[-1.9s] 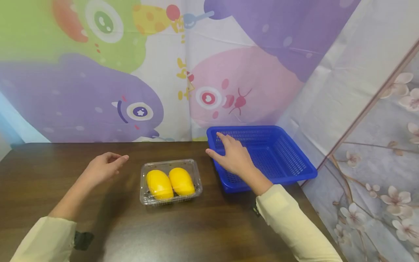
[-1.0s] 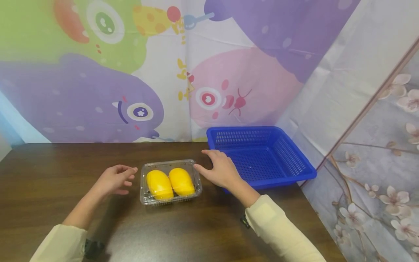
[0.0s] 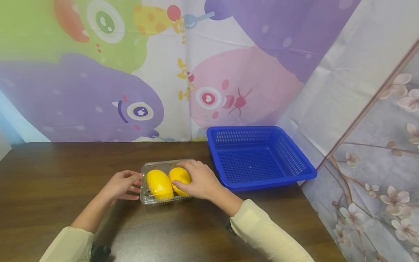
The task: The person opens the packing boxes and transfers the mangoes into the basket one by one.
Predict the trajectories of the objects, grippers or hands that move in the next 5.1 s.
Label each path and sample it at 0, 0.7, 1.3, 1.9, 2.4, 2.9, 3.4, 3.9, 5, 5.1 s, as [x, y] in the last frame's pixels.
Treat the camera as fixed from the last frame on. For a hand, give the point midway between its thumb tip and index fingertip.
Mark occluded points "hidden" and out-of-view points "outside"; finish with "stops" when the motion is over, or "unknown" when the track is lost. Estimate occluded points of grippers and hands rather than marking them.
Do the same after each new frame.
right hand: [175, 171] [155, 188] [151, 192] [154, 193] [154, 195] [155, 195] [169, 189] [187, 185] stops

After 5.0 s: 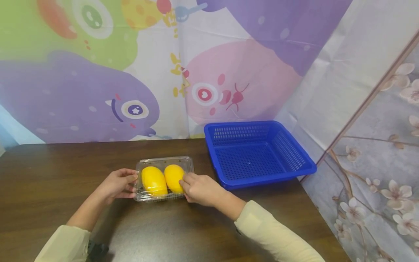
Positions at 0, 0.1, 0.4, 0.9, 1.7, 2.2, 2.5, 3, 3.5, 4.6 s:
left hand: [140, 174] [140, 173] [140, 174] [139, 170] [134, 158] [137, 151] [138, 148] [140, 149] [140, 153] [141, 157]
right hand: [183, 183] [183, 183] [183, 184] [189, 178] [190, 153] [190, 136] [189, 132] [190, 138] [191, 145] [188, 150]

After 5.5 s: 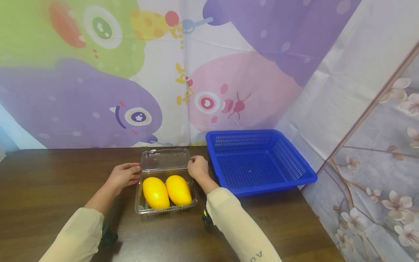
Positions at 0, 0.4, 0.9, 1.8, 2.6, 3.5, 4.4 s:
left hand: [141, 164] [139, 166] [141, 171] [142, 174] stops
right hand: [190, 158] [186, 158] [188, 161] [180, 169] [172, 179] [172, 184] [173, 183]

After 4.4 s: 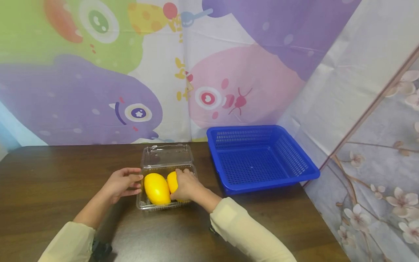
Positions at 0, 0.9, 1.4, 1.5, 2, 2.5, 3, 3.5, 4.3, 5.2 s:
yellow mango: [175, 183] [178, 177] [180, 171] [181, 170] [184, 165] [187, 163] [191, 161] [196, 159] [204, 155] [214, 152]
right hand: [174, 180] [177, 172] [179, 167] [179, 167] [183, 161] [186, 159] [189, 157] [194, 155] [202, 151] [211, 148]

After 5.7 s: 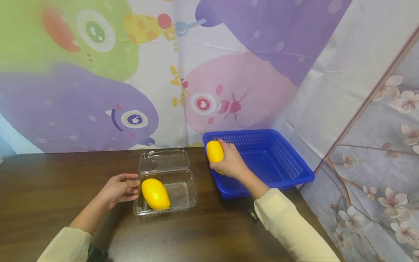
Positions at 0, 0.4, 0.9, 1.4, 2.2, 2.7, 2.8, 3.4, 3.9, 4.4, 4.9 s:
yellow mango: [216, 154] [222, 154] [229, 154] [234, 156] [247, 158] [250, 159] [251, 159] [255, 160] [257, 160] [259, 160] [260, 160]
right hand: [213, 151] [218, 151] [225, 151] [231, 152] [244, 154] [247, 155] [247, 155] [250, 156] [252, 156] stops

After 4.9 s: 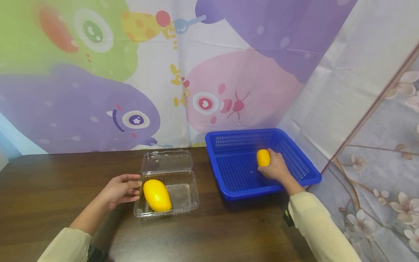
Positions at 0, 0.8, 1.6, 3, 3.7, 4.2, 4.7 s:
yellow mango: [264, 160] [266, 159] [268, 159] [268, 164] [269, 165] [270, 166] [273, 168]

